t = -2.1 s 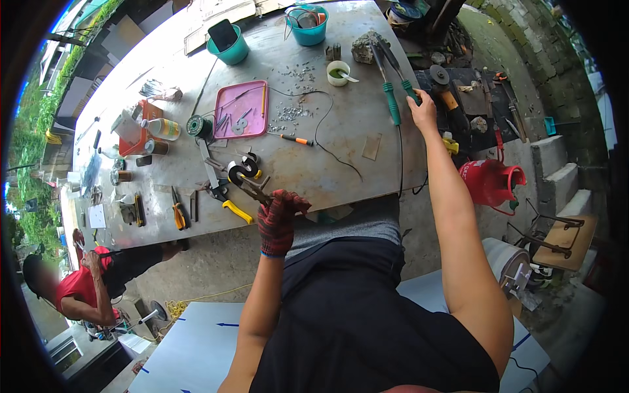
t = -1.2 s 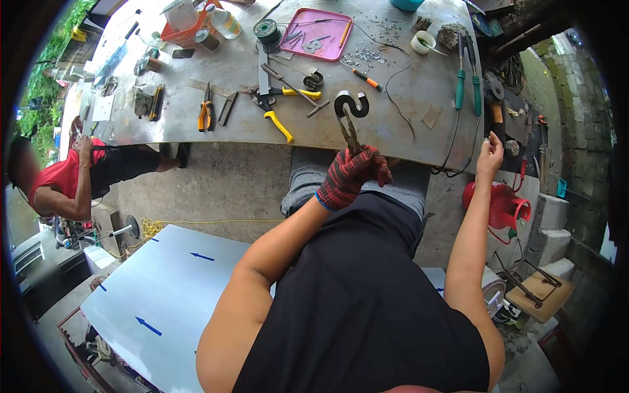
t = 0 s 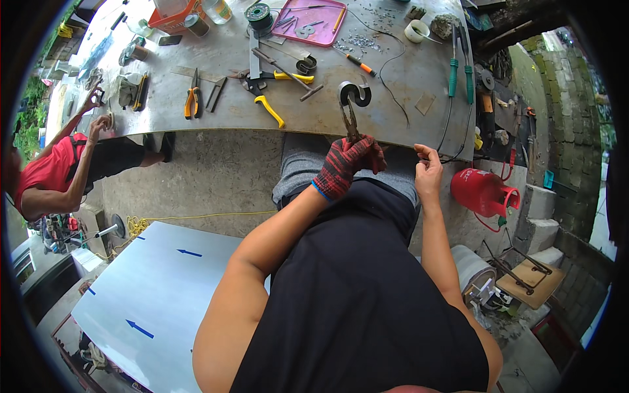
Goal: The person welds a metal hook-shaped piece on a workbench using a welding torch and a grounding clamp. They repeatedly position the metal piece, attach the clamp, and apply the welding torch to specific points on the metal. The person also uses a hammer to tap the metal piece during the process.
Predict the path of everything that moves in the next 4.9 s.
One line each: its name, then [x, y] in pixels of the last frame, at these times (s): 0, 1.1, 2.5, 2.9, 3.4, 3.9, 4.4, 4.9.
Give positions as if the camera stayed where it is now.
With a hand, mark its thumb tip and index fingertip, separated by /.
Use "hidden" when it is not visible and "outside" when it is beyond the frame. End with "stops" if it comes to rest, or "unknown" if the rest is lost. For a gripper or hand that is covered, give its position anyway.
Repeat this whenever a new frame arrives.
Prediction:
red-handled pliers: [354, 136] [351, 135] [349, 125] [350, 127] [353, 126] [357, 130] [317, 128] [233, 101]
left hand: [367, 139]/[375, 148] [361, 138]/[372, 145] [358, 126]/[363, 132] [358, 129]/[362, 133] [360, 128]/[364, 134] [360, 134]/[376, 132] [321, 133]/[332, 140] [232, 99]/[235, 104]
right hand: [422, 165]/[417, 147] [413, 168]/[405, 149] [401, 175]/[391, 158] [401, 176]/[391, 161] [402, 176]/[390, 160] [402, 176]/[390, 160] [403, 177]/[392, 163] [397, 177]/[386, 163]

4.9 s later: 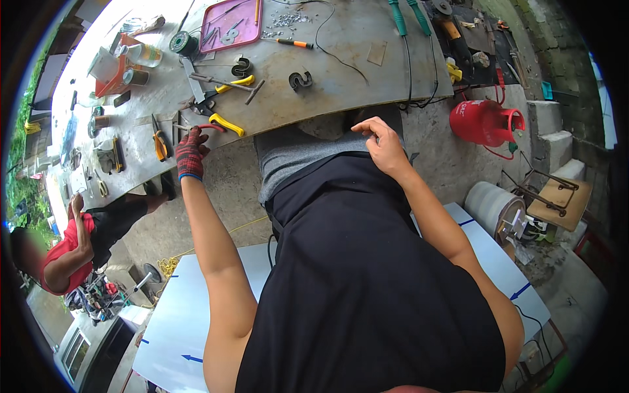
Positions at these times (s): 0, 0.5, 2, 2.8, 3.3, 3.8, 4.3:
S-shaped metal piece: [301, 82] [301, 82] [314, 82] [313, 91] [306, 90] stops
left hand: [193, 126]/[200, 129] [195, 129]/[184, 131] [323, 92]/[302, 71] [335, 105]/[299, 88] [325, 97]/[294, 86] [313, 111]/[290, 84] [309, 104]/[294, 78]

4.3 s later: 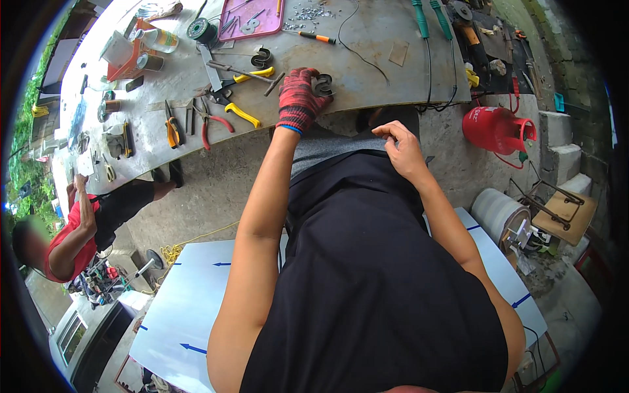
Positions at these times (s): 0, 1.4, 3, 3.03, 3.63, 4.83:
left hand: [327, 99]/[314, 72] [337, 93]/[317, 72] [287, 60]/[269, 51] [280, 58]/[264, 51] [285, 85]/[277, 77] [338, 91]/[320, 63]

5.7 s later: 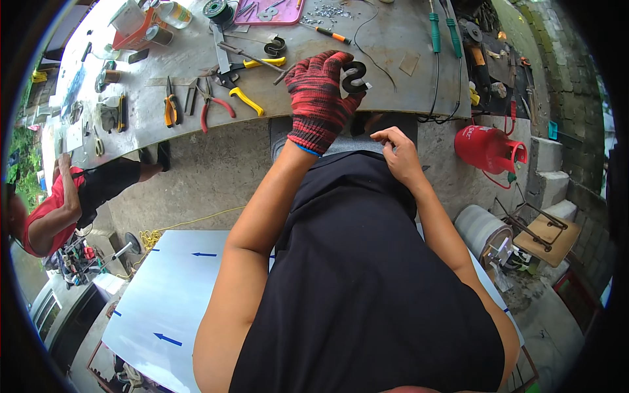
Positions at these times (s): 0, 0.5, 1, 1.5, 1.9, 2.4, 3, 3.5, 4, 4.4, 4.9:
left hand: [358, 92]/[349, 57] [359, 94]/[349, 60] [361, 98]/[350, 62] [362, 101]/[350, 64] [363, 102]/[349, 66] [363, 105]/[347, 69] [358, 93]/[335, 69] [299, 43]/[288, 34] [277, 8]/[270, 2] [282, 7]/[277, 5] [295, 8]/outside

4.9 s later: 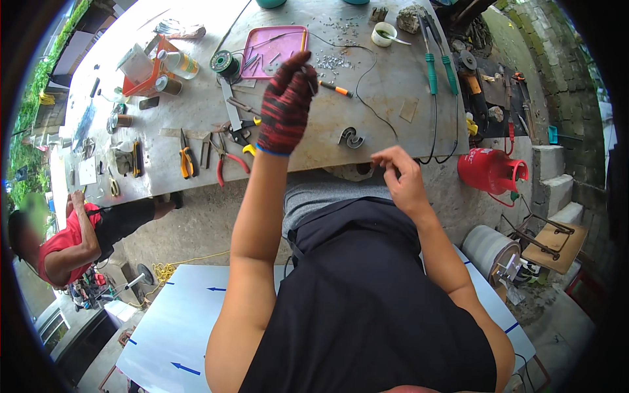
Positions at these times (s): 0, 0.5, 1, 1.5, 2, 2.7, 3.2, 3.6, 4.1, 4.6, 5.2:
small thin metal strip: [309, 83] [370, 145] [380, 149] [358, 146] [356, 147] [383, 139] [414, 35] [384, 31] [381, 36] [381, 35] [372, 103]
left hand: [300, 78]/[304, 54] [367, 142]/[362, 118] [365, 148]/[365, 136] [341, 151]/[345, 141] [347, 154]/[347, 146] [342, 155]/[340, 121] [349, 148]/[339, 121] [344, 148]/[337, 128] [341, 149]/[337, 130] [339, 148]/[337, 130] [331, 140]/[334, 128]
right hand: [390, 167]/[377, 157] [368, 157]/[369, 149] [387, 159]/[391, 152] [368, 150]/[370, 144] [369, 150]/[369, 143] [394, 145]/[397, 139] [423, 38]/[425, 33] [386, 30]/[386, 26] [385, 35]/[384, 32] [385, 32]/[385, 30] [382, 103]/[384, 98]

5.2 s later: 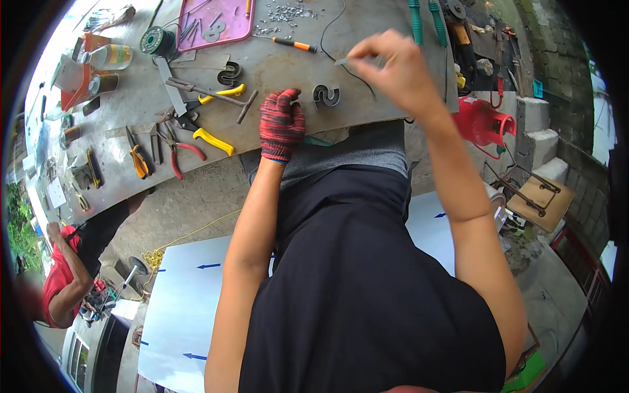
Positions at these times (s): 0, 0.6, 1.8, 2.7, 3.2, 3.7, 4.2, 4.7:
small thin metal strip: [341, 62] [317, 95] hidden hidden hidden hidden hidden hidden
left hand: [295, 105]/[297, 91] [293, 103]/[295, 91] [310, 93]/[303, 91] [305, 92]/[297, 92] [305, 91]/[298, 90] [312, 89]/[303, 87] stops
right hand: [355, 60]/[357, 54] [324, 97]/[325, 95] [316, 95]/[315, 88] [381, 72]/[378, 66] [344, 88]/[341, 83] [345, 87]/[342, 81] [348, 89]/[344, 83] [316, 93]/[313, 85]

